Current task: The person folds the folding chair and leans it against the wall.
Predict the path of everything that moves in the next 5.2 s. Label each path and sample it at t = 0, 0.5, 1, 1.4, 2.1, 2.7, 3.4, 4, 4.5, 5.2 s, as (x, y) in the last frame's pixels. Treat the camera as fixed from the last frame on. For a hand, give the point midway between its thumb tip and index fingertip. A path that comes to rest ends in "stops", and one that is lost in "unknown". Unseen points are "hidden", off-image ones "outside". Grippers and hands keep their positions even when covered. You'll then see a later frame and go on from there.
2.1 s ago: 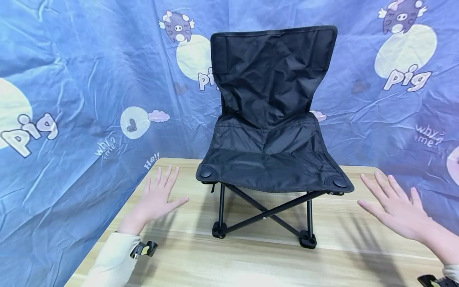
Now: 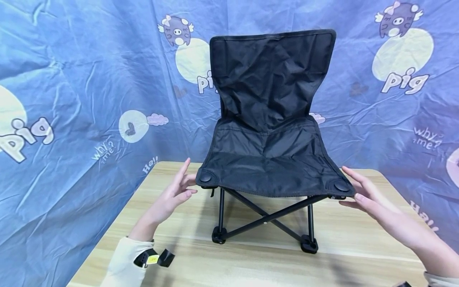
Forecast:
left hand: (193, 176) (198, 176) (206, 179) (205, 180) (206, 182) (206, 180) (206, 180) (208, 176) (210, 173) (213, 169)
right hand: (358, 183) (353, 184) (352, 188) (351, 189) (352, 191) (352, 189) (351, 188) (349, 184) (348, 179) (345, 175)

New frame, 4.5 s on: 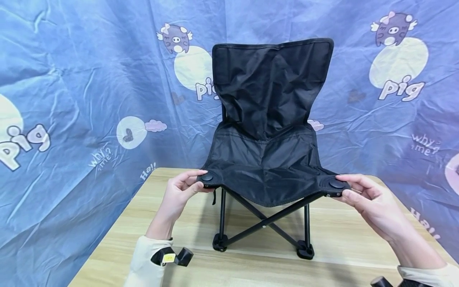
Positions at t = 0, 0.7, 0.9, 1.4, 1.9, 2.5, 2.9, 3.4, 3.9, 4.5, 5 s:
left hand: (208, 180) (212, 176) (213, 174) (215, 173) (218, 169) (222, 166) (226, 163) (229, 162) (232, 161) (235, 159) (239, 158)
right hand: (348, 186) (346, 182) (344, 180) (343, 178) (342, 174) (341, 170) (341, 168) (337, 165) (335, 163) (332, 160) (330, 158)

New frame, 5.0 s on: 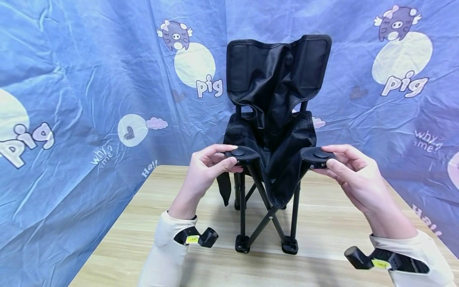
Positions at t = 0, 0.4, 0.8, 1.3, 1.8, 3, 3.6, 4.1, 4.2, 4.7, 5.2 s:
left hand: (240, 156) (242, 155) (246, 154) (253, 153) (259, 152) (259, 152) (249, 153) (234, 158) (232, 161) (222, 178) (219, 196)
right hand: (331, 156) (329, 155) (324, 154) (320, 152) (315, 150) (315, 151) (329, 151) (339, 165) (340, 167) (334, 186) (328, 206)

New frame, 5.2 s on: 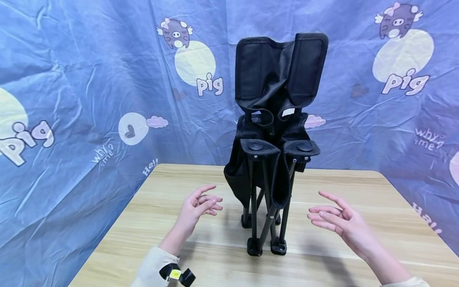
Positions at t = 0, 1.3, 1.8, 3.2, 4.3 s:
black folding chair: (275, 143) (275, 143) (275, 143) (276, 143) (273, 134)
left hand: (219, 195) (243, 233) (255, 242) (259, 245) (259, 231)
right hand: (328, 204) (296, 241) (290, 242) (286, 247) (285, 233)

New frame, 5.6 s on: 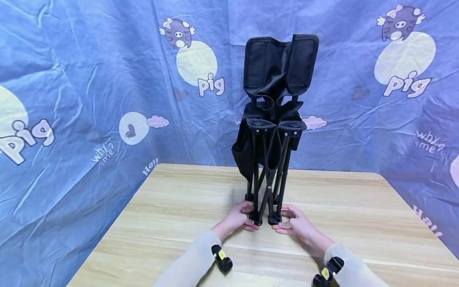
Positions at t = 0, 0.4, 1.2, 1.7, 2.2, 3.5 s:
black folding chair: (273, 128) (273, 126) (272, 121) (271, 118) (270, 117) (269, 114)
left hand: (260, 217) (259, 213) (259, 203) (258, 197) (258, 194) (257, 188)
right hand: (284, 220) (283, 216) (283, 206) (281, 200) (281, 196) (280, 192)

